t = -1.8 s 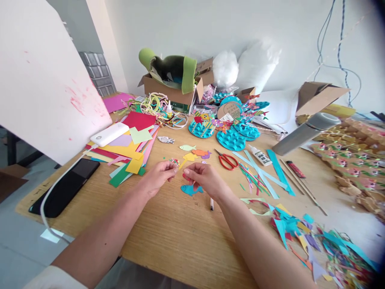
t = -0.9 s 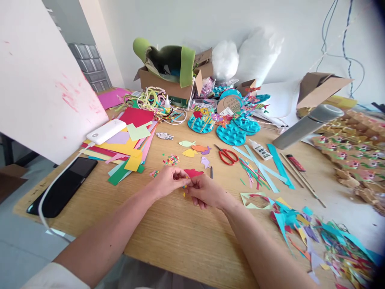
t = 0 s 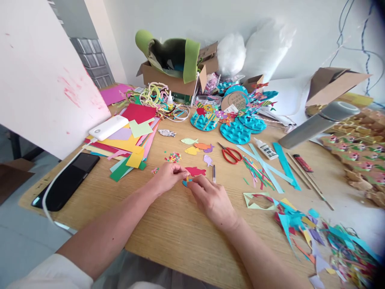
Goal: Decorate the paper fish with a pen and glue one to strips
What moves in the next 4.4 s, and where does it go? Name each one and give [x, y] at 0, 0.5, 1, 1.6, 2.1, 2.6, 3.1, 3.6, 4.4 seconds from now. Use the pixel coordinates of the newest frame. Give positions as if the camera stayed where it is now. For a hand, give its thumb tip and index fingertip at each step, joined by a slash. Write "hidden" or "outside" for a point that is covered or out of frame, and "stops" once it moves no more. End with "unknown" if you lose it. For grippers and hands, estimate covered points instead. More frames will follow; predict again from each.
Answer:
yellow paper strip: [188, 180] [190, 182] [189, 183] [190, 184] [189, 183] [189, 184] [182, 195] stops
blue paper fish: [186, 183] [190, 181] [190, 181] [191, 182] [191, 183] [191, 183] [189, 185] [192, 185] [195, 184]
pen with gray cap: [214, 177] [214, 177] [214, 177] [214, 177] [214, 177] [214, 177] [214, 177] [214, 177] [217, 186]
left hand: [191, 174]/[190, 177] [180, 178]/[188, 180] [179, 180]/[188, 180] [178, 183]/[191, 181] [177, 183]/[191, 180] [179, 180]/[192, 179] [176, 172]/[188, 172] [183, 183]/[190, 189] [182, 180]/[191, 188]
right hand: [194, 187]/[189, 187] [194, 190]/[194, 195] [196, 193]/[195, 198] [194, 195]/[193, 198] [193, 195]/[193, 199] [193, 194]/[193, 199] [194, 190]/[193, 188] [199, 188]/[198, 195] [216, 178]/[215, 165]

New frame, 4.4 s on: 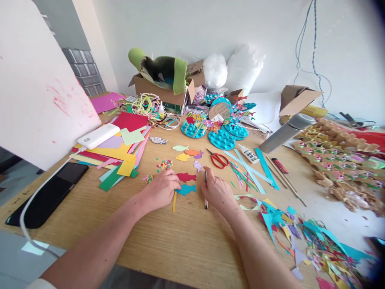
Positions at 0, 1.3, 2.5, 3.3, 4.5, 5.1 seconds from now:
white glue bottle: [248, 154] hidden [212, 182] [206, 173] [202, 177] [200, 178]
pen with gray cap: [206, 189] [216, 179] stops

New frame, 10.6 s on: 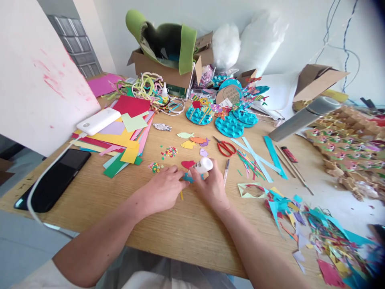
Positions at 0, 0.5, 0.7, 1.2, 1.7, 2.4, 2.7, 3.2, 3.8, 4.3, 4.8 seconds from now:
white glue bottle: [202, 167] [203, 166] [202, 165] [202, 166] [202, 169] [202, 167] [203, 168] [212, 164] [209, 165] stops
right hand: [195, 168]/[204, 167] [194, 167]/[204, 167] [192, 167]/[201, 165] [192, 167]/[201, 167] [192, 171]/[201, 171] [192, 170]/[202, 170] [192, 170]/[202, 170] [203, 162]/[211, 164] [197, 166]/[207, 166] stops

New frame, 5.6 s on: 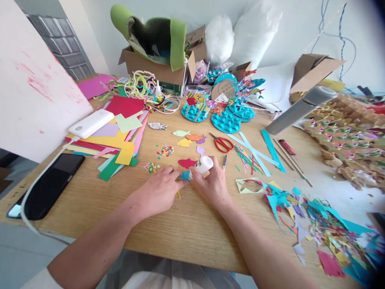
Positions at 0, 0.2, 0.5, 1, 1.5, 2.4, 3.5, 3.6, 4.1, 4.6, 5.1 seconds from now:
white glue bottle: [203, 165] [203, 163] [203, 164] [210, 162] [208, 161] [207, 162] [214, 160] [214, 160] stops
right hand: [192, 167]/[202, 167] [192, 166]/[203, 167] [192, 167]/[202, 167] [200, 162]/[210, 164] [197, 163]/[207, 164] [198, 164]/[207, 164] [204, 160]/[215, 162] [203, 160]/[214, 163] [201, 161]/[211, 162] stops

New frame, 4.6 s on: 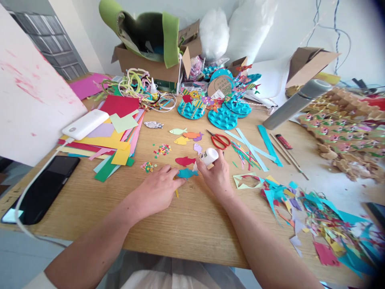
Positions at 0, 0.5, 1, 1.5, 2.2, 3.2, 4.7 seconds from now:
white glue bottle: [208, 157] [208, 159] [209, 158] [209, 158] [234, 140] [216, 136] [209, 131]
right hand: [198, 159]/[208, 160] [198, 160]/[208, 161] [199, 160]/[209, 161] [199, 160]/[208, 161] [237, 139]/[239, 142] [215, 140]/[221, 141] [290, 155]/[288, 155]

